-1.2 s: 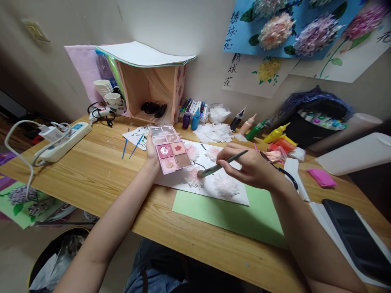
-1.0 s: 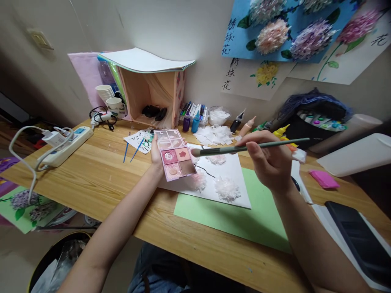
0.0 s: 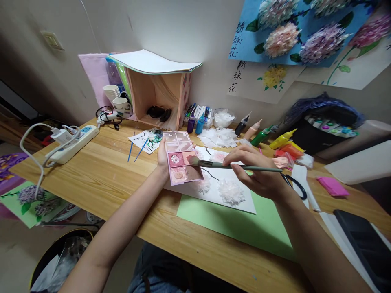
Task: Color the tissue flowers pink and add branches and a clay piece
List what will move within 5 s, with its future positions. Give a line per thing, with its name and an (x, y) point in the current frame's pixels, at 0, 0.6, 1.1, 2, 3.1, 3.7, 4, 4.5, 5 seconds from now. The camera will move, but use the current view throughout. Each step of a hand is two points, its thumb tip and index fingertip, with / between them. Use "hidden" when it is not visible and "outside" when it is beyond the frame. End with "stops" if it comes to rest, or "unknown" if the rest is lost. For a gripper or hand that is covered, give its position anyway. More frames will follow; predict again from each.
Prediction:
pink blush palette: (183, 159) (174, 152) (172, 151) (172, 150) (172, 151) (175, 153) (180, 157) (186, 161) (185, 161)
green makeup brush: (231, 166) (236, 152) (227, 164) (232, 171) (234, 176) (258, 154) (238, 154) (220, 163) (219, 158)
left hand: (166, 135)/(189, 136) (155, 132)/(177, 130) (154, 132)/(175, 130) (152, 131)/(175, 130) (153, 132)/(175, 131) (157, 133)/(179, 133) (165, 135)/(185, 134) (171, 137)/(192, 141) (168, 137)/(189, 140)
right hand: (231, 165)/(225, 168) (239, 139)/(237, 150) (224, 164)/(222, 166) (228, 171)/(226, 173) (238, 180)/(229, 178) (255, 156)/(248, 157) (244, 157)/(234, 153) (221, 167)/(212, 164) (226, 150)/(218, 158)

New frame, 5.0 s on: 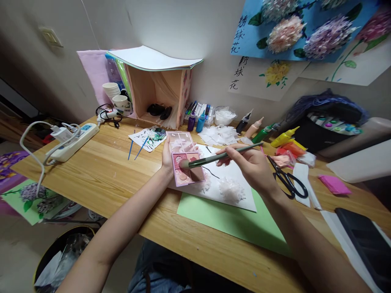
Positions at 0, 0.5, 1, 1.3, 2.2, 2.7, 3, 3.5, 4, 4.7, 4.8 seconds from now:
pink blush palette: (185, 159) (187, 160) (186, 160) (186, 159) (202, 152) (200, 153) (201, 155) (203, 156) (206, 159) (202, 157) (202, 157)
green makeup brush: (220, 155) (216, 153) (226, 153) (224, 154) (283, 179) (280, 183) (291, 187) (281, 188) (316, 176) (266, 175) (264, 173)
left hand: (169, 135)/(189, 138) (171, 136)/(192, 139) (170, 136)/(192, 139) (170, 135)/(192, 138) (187, 131)/(209, 128) (184, 132)/(207, 130) (187, 132)/(206, 131) (188, 134)/(210, 132) (189, 136)/(211, 136) (182, 137)/(203, 135) (181, 137)/(202, 135)
right hand: (227, 148)/(219, 156) (224, 142)/(218, 152) (232, 148)/(222, 150) (228, 150)/(222, 152) (296, 173)/(281, 178) (294, 182)/(280, 180) (299, 188)/(287, 184) (294, 191)/(283, 186) (332, 180)/(307, 173) (263, 172)/(253, 180) (263, 169)/(253, 178)

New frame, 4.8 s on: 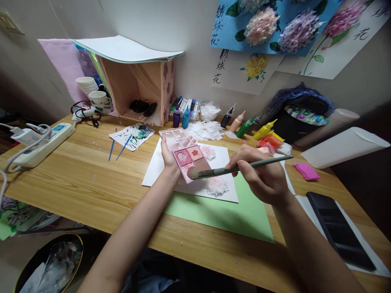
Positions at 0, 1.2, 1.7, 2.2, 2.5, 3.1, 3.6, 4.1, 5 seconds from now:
pink blush palette: (185, 154) (188, 157) (181, 151) (180, 151) (184, 151) (189, 155) (194, 161) (194, 160) (184, 154)
green makeup brush: (237, 167) (232, 151) (269, 165) (249, 170) (255, 174) (274, 168) (250, 193) (266, 185) (250, 177)
left hand: (163, 135)/(184, 132) (167, 136)/(191, 138) (158, 135)/(181, 131) (158, 134)/(179, 129) (162, 133)/(183, 129) (166, 136)/(190, 133) (174, 139)/(197, 139) (171, 139)/(194, 137) (161, 137)/(183, 132)
right hand: (235, 163)/(227, 172) (236, 137)/(235, 150) (280, 156)/(269, 161) (251, 169)/(245, 172) (260, 171)/(254, 172) (280, 166)/(268, 166) (258, 199)/(242, 195) (283, 182)/(259, 182) (258, 175)/(253, 174)

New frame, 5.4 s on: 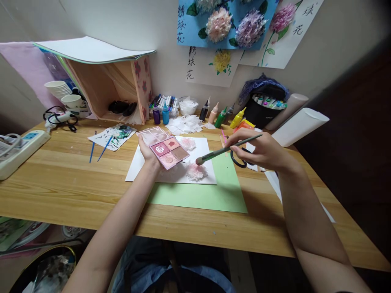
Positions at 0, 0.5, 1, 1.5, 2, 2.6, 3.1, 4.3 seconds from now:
pink blush palette: (164, 147) (170, 150) (171, 151) (172, 151) (170, 151) (158, 145) hidden (173, 151)
green makeup brush: (228, 149) (224, 147) (211, 165) (220, 160) (215, 159) (218, 154) (220, 149) (215, 154)
left hand: (140, 133)/(161, 129) (146, 133)/(169, 131) (146, 134)/(169, 131) (150, 133)/(172, 131) (149, 133)/(170, 131) (133, 133)/(153, 125) unknown
right hand: (230, 151)/(224, 149) (235, 144)/(225, 143) (215, 164)/(208, 167) (223, 159)/(215, 162) (218, 158)/(212, 160) (221, 149)/(219, 154) (220, 146)/(217, 151) (221, 157)/(211, 154)

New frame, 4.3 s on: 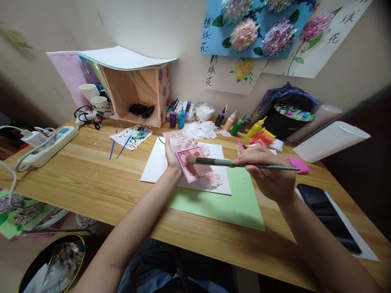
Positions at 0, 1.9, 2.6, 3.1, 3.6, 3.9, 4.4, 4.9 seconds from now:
pink blush palette: (188, 155) hidden (178, 150) stops
green makeup brush: (238, 164) (241, 148) (238, 164) (244, 159) (243, 163) (239, 164) (248, 165) (246, 157)
right hand: (245, 167)/(234, 163) (254, 131)/(246, 145) (239, 160)/(236, 164) (244, 158)/(240, 161) (245, 158)/(242, 162) (240, 163)/(237, 164) (249, 166)/(245, 166) (249, 156)/(246, 157)

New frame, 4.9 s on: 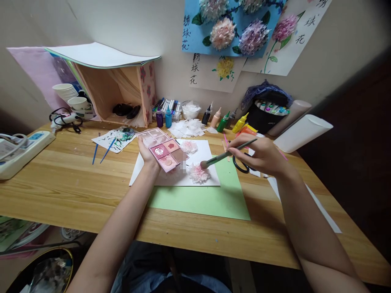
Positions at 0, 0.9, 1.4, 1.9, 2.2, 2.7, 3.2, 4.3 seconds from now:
pink blush palette: (162, 150) (176, 156) (175, 156) (176, 156) (177, 157) (175, 155) (165, 151) (160, 149)
green makeup brush: (228, 153) (206, 155) (208, 158) (213, 158) (216, 154) (223, 135) (208, 135) (214, 126)
left hand: (139, 135)/(158, 128) (155, 135)/(173, 133) (152, 135)/(172, 133) (155, 135)/(173, 135) (156, 135)/(175, 134) (153, 135)/(172, 132) (143, 134)/(165, 130) (135, 134)/(155, 127)
right hand: (230, 152)/(228, 152) (215, 157)/(205, 154) (218, 157)/(208, 157) (221, 159)/(211, 157) (225, 155)/(214, 153) (235, 133)/(224, 133) (212, 132)/(209, 135) (222, 125)/(215, 128)

